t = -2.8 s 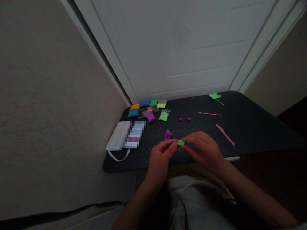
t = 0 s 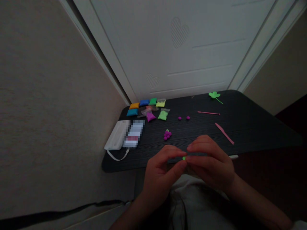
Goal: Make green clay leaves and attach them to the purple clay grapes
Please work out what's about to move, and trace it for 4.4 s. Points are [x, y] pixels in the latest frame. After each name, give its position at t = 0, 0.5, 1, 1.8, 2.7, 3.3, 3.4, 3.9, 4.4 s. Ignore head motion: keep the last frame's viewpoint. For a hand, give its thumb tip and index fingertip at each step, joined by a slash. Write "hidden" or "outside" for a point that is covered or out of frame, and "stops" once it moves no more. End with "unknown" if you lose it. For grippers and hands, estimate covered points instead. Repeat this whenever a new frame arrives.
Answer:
small green clay leaf: [184, 158] [186, 158] [186, 156] [182, 150] [181, 146] [180, 148] [180, 148] [180, 148] [179, 146]
left hand: [184, 163]/[187, 157] [183, 161]/[186, 154] [183, 160]/[185, 153] [179, 152]/[180, 149] [177, 152]/[178, 148] [176, 153]/[178, 149] [177, 153]/[178, 149] [177, 152]/[178, 149] [177, 148]/[176, 146]
right hand: [192, 162]/[187, 164] [191, 159]/[188, 160] [190, 158]/[187, 155] [184, 157]/[183, 150] [184, 151]/[182, 150] [183, 153]/[180, 151] stops

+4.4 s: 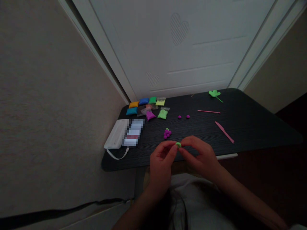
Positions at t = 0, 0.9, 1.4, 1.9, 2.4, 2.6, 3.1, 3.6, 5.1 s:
small green clay leaf: [178, 144] [177, 143] [178, 144] [178, 145] [180, 146] [181, 148] [187, 164] [190, 167] [181, 152]
left hand: [176, 146]/[176, 144] [176, 146]/[176, 144] [175, 146]/[174, 143] [175, 147]/[176, 144] [177, 152]/[177, 147] [177, 155]/[178, 149] [180, 168]/[184, 168] [183, 173]/[188, 174] [178, 152]/[173, 143]
right hand: [181, 151]/[179, 149] [182, 149]/[180, 148] [183, 149]/[181, 148] [182, 151]/[180, 149] [184, 150]/[181, 147] [185, 151]/[182, 148] [191, 163]/[191, 162] [193, 164]/[192, 164] [181, 158]/[179, 150]

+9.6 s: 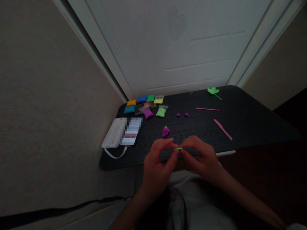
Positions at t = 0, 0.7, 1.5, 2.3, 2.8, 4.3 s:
left hand: [175, 154]/[173, 140] [176, 154]/[173, 139] [176, 152]/[169, 138] [176, 153]/[169, 138] [176, 152]/[169, 138] [174, 146]/[164, 135]

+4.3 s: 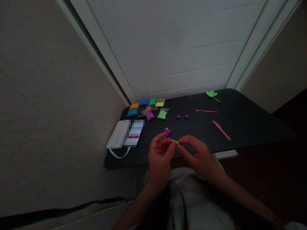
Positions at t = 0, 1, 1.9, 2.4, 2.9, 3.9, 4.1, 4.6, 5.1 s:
left hand: [174, 144]/[165, 135] [175, 146]/[174, 141] [175, 148]/[176, 143] [176, 149]/[177, 144] [176, 149]/[178, 144] [174, 147]/[174, 144] stops

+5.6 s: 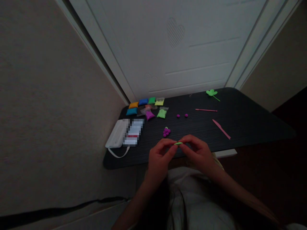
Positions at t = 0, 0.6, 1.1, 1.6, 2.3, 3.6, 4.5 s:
small green clay leaf: [178, 144] [178, 143] [178, 142] [178, 147] [182, 136] [178, 128] [178, 129]
left hand: [177, 147]/[176, 144] [177, 148]/[178, 141] [176, 145]/[176, 140] [177, 147]/[175, 141] [167, 134]/[165, 132] [173, 139]/[169, 131] [174, 139]/[170, 132]
right hand: [181, 147]/[179, 145] [182, 144]/[178, 141] [181, 147]/[177, 142] [180, 151]/[176, 146] [183, 138]/[181, 135] [179, 130]/[177, 129] [181, 132]/[177, 128]

